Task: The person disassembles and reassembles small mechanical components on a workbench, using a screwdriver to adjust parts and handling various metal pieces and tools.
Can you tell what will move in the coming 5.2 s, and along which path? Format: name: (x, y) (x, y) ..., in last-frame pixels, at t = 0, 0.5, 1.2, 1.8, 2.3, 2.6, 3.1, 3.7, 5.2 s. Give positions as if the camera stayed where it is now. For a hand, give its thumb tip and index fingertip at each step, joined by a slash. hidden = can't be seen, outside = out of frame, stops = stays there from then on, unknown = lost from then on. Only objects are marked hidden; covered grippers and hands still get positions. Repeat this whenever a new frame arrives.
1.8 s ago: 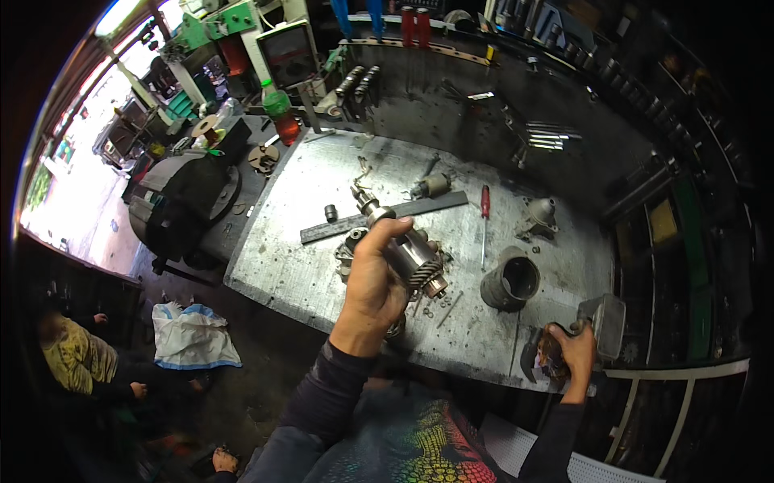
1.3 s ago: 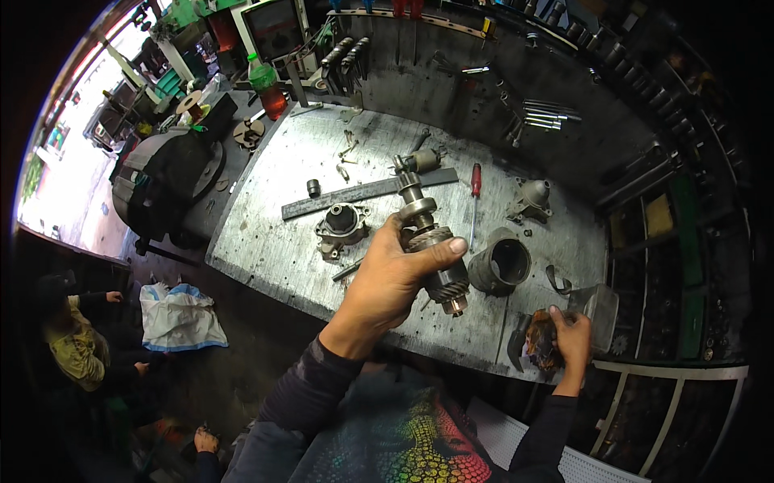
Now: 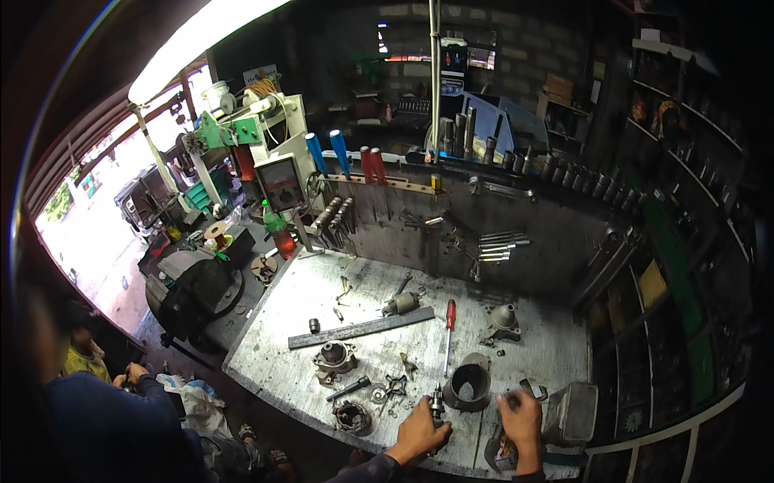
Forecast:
starter motor armature with pinion shaft: (437, 413) (428, 424) (408, 416) hidden hidden hidden hidden hidden hidden
thin metal scraping blade: hidden hidden (413, 172) (333, 361) (288, 476) outside outside (159, 447) (154, 447)
left hand: (448, 424)/(425, 400) (431, 430)/(424, 398) (351, 372)/(353, 363) (401, 433)/(403, 434) (269, 480)/(269, 473) outside outside outside outside
right hand: (499, 399)/(508, 398) (430, 175)/(435, 166) (429, 181)/(436, 184) (429, 435)/(428, 424) (285, 465)/(282, 465) outside outside (154, 448)/(161, 448) (151, 447)/(157, 451)

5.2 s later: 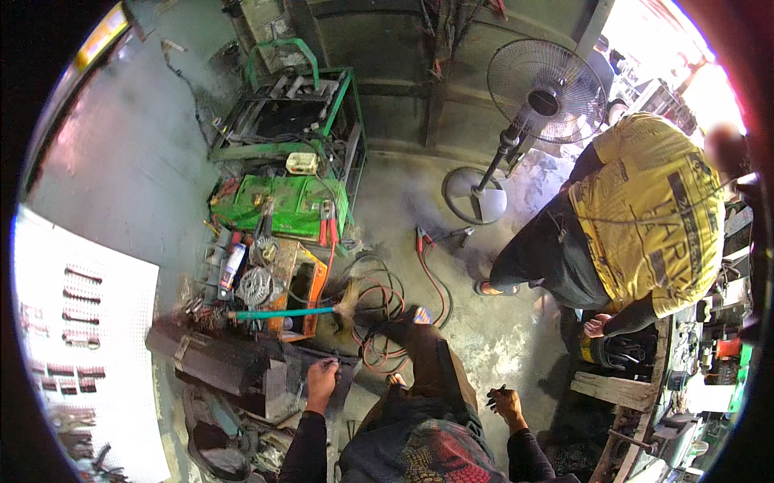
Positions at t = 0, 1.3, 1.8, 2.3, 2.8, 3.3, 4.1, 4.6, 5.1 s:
thin metal scraping blade: (496, 396) (498, 321) (489, 272) (456, 278) (419, 285) (419, 296) hidden hidden outside
pedestal fan with wire cage: (545, 97) (545, 97) (538, 103) (523, 158) (508, 122) (482, 117) (544, 94) hidden hidden
left hand: (335, 363)/(335, 360) (385, 181)/(382, 182) (473, 155)/(473, 149) (492, 171)/(494, 167) (425, 165)/(424, 164) (430, 163)/(428, 163) (541, 249)/(534, 249) (574, 362)/(570, 357) outside
right hand: (491, 390)/(488, 397) (495, 313)/(491, 324) (488, 263)/(481, 279) (404, 314)/(395, 322) (423, 279)/(415, 293) (420, 290)/(410, 300) (481, 391)/(483, 396) (507, 457)/(505, 459) outside

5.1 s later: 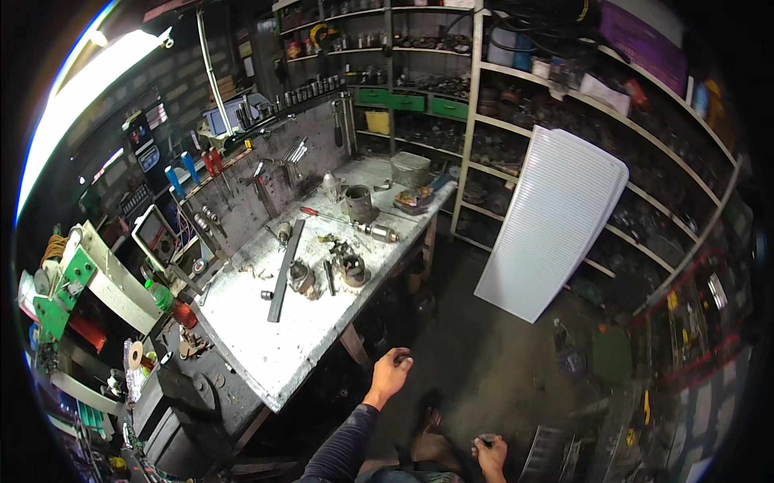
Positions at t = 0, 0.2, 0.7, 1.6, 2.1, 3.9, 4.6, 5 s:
thin metal scraping blade: (484, 442) (475, 348) (426, 249) (415, 232) stops
left hand: (410, 360)/(406, 351) (412, 311)/(407, 304) (384, 237)/(376, 231) (382, 234)/(374, 227) (384, 234)/(375, 227) (383, 238)/(374, 230) stops
right hand: (478, 438)/(478, 439) (469, 350)/(470, 347) (421, 249)/(420, 249) (406, 239)/(404, 232) stops

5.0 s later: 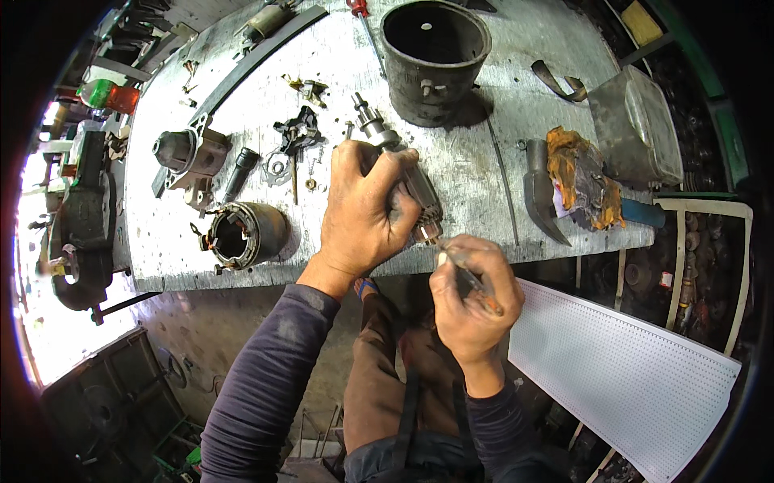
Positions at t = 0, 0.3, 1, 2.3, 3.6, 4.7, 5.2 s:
starter motor armature with pinion shaft: (405, 174) (403, 174) (402, 174) (395, 179) stops
thin metal scraping blade: (469, 277) (467, 278) (463, 267) (466, 277) (502, 333) hidden hidden
silver cone-shaped starter end housing: hidden hidden hidden hidden outside (710, 236) (692, 227)
left hand: (403, 194)/(409, 155) (399, 196)/(406, 156) (398, 200)/(403, 159) (388, 187)/(388, 165) outside (706, 237)/(707, 240) (685, 235)/(701, 217)
right hand: (440, 259)/(452, 250) (436, 261)/(449, 253) (437, 252)/(449, 247) (431, 262)/(444, 253) (493, 337)/(501, 332) (537, 364)/(532, 365) (505, 396)/(498, 399)

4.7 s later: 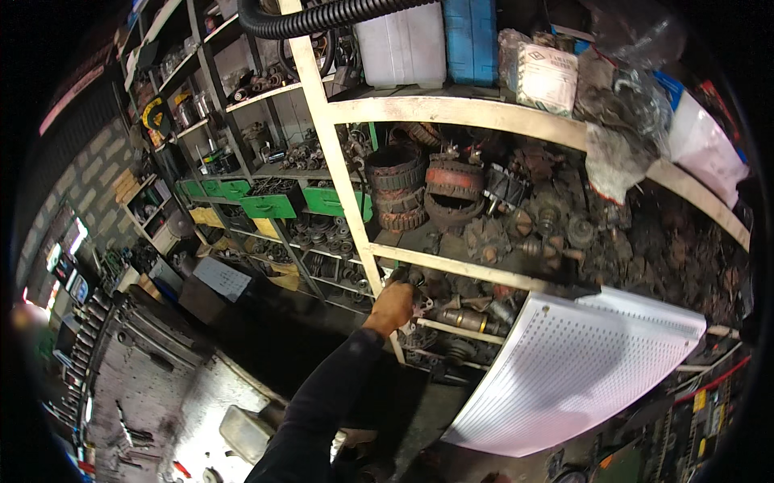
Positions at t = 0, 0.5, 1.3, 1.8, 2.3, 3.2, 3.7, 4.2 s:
left hand: (405, 306)/(414, 297) (424, 301)/(413, 269) outside outside outside outside outside outside

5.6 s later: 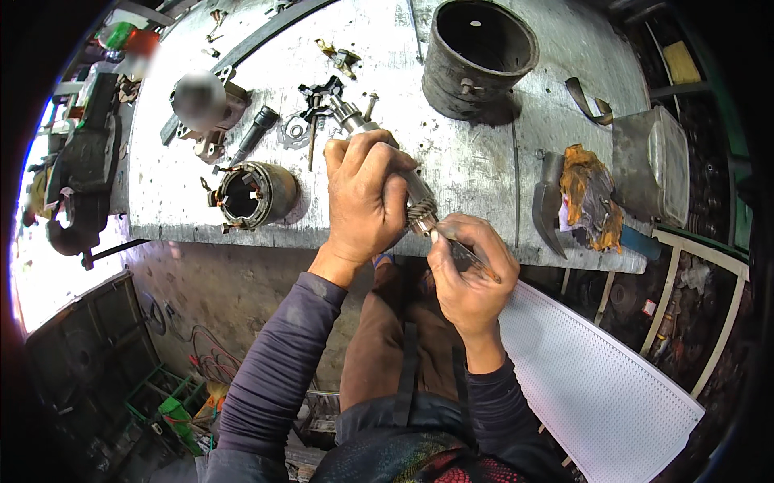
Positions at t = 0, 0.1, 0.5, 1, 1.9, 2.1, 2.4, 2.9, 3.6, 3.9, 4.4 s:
starter motor armature with pinion shaft: (397, 173) (396, 172) (396, 171) (415, 172) (413, 170) (411, 171) (410, 171) (408, 172) (406, 174) (403, 176) (398, 179)
left hand: (393, 177)/(404, 166) (393, 178)/(408, 163) (382, 201)/(432, 181) (400, 218)/(450, 186) (399, 215)/(446, 187) (399, 217)/(443, 190) (402, 217)/(443, 191) (402, 216)/(440, 193) (397, 229)/(432, 197) (398, 228)/(429, 200) (396, 230)/(418, 203)
right hand: (439, 241)/(449, 232) (439, 243)/(450, 235) (440, 244)/(449, 235) (450, 245)/(455, 238) (453, 249)/(461, 240) (454, 252)/(461, 243) (452, 249)/(459, 240) (451, 252)/(458, 244) (446, 251)/(451, 244) stops

